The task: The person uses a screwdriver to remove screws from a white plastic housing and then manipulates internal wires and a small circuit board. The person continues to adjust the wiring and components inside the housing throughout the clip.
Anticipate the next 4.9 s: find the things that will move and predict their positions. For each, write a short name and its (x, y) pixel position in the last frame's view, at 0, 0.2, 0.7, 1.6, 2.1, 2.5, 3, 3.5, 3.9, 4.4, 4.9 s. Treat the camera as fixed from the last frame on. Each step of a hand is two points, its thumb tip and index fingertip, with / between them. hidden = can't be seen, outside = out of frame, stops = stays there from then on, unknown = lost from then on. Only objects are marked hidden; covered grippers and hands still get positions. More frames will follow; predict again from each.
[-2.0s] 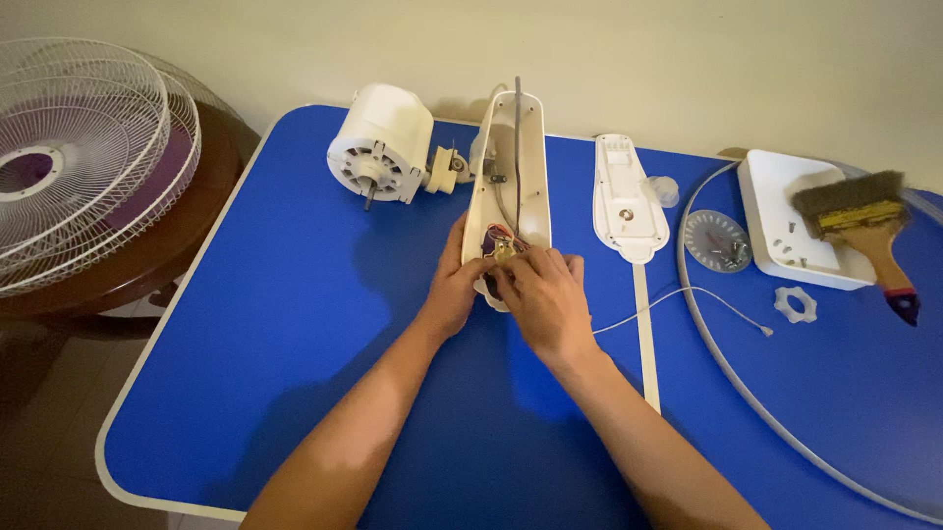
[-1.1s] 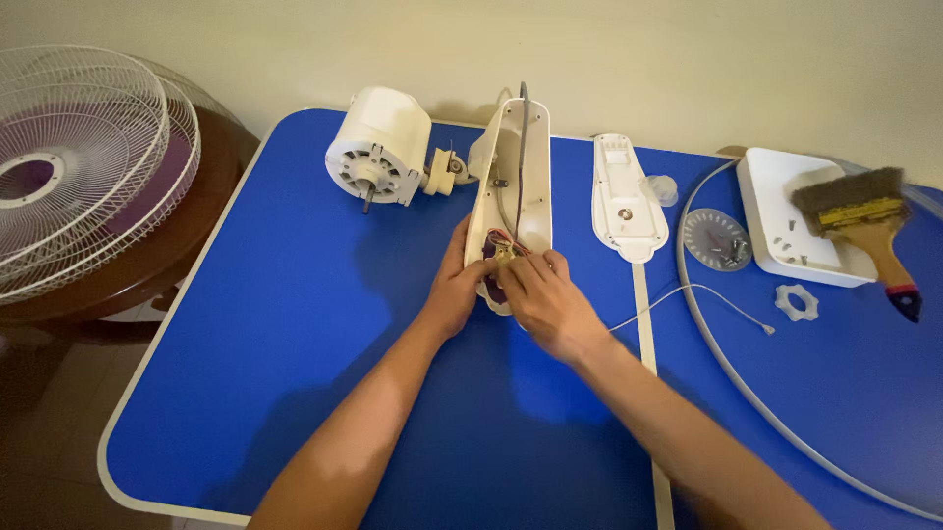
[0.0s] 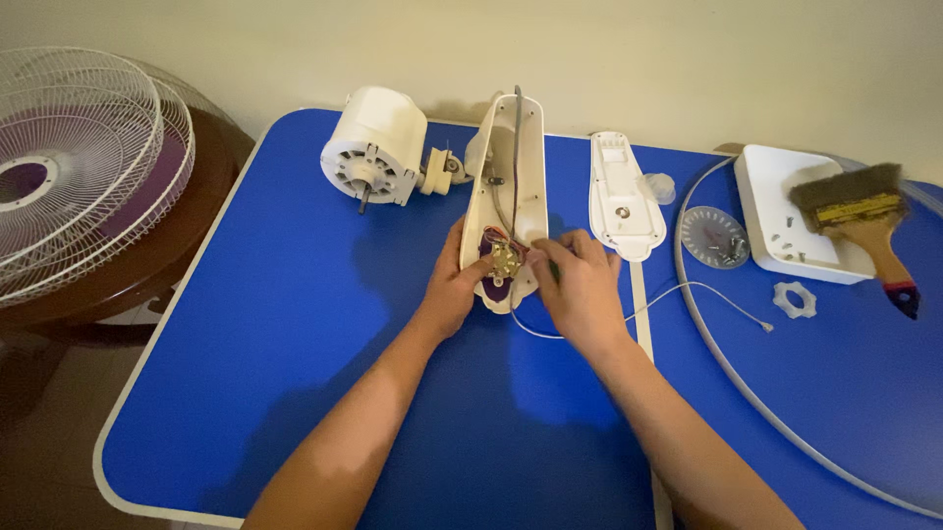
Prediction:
left hand: (491, 259)/(481, 213) (488, 259)/(479, 212) (488, 261)/(483, 215) (491, 257)/(481, 215) (498, 262)/(483, 213) (501, 264)/(486, 212) (504, 265)/(484, 212) stops
right hand: (533, 261)/(534, 247) (524, 256)/(532, 241) (518, 267)/(524, 242) (517, 267)/(520, 249) (518, 268)/(522, 255) (519, 258)/(519, 240) (519, 262)/(519, 249) (518, 263)/(519, 249) (517, 256)/(524, 249) (522, 245)/(525, 246) (514, 248)/(521, 245)

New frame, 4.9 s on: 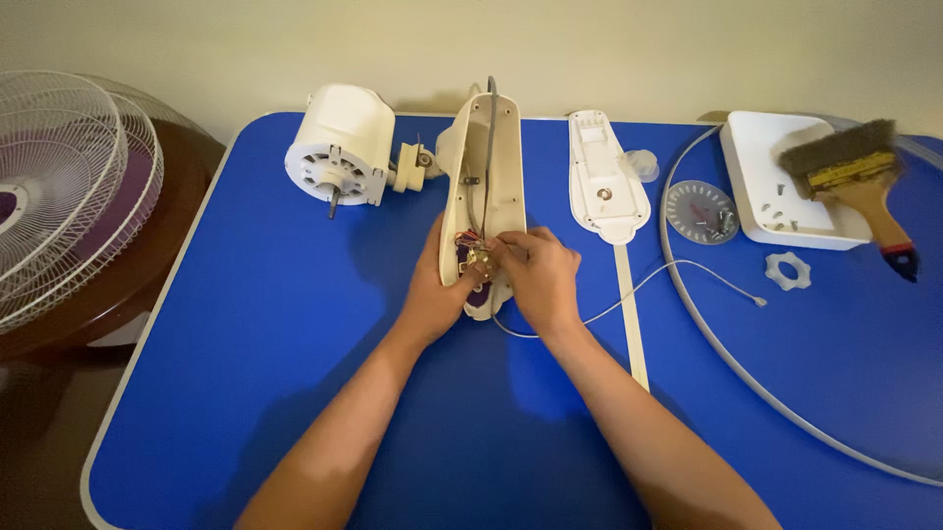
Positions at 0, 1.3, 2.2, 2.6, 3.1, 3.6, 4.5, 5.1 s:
left hand: (487, 264)/(463, 207) (485, 267)/(463, 210) (485, 263)/(466, 231) (486, 264)/(461, 222) (489, 264)/(465, 226) (488, 264)/(464, 224) (487, 263)/(459, 222) (483, 262)/(457, 220)
right hand: (490, 242)/(499, 237) (489, 246)/(495, 245) (490, 247)/(495, 244) (489, 247)/(496, 243) (606, 204)/(608, 196) (588, 224)/(599, 223) (483, 255)/(478, 243) (482, 259)/(475, 253)

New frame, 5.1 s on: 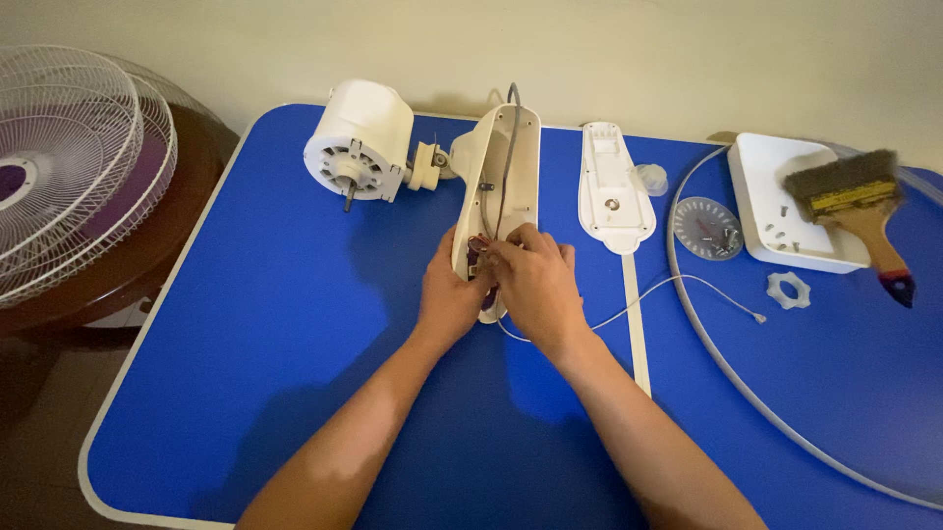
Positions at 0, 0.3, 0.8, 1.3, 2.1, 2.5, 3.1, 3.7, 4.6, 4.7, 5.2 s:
red and black screwdriver: (573, 288) (573, 288) (573, 288) (573, 288) (541, 276) (622, 240) (564, 275) (566, 271) (497, 275) (497, 272) (519, 268)
right hand: (496, 261)/(488, 254) (493, 256)/(481, 245) (499, 261)/(492, 245) (506, 274)/(489, 245) (549, 302)/(569, 282) (684, 225)/(684, 229) (635, 270)/(648, 261) (632, 267)/(645, 256) (590, 264)/(588, 217) (584, 256)/(582, 204) (574, 261)/(594, 242)

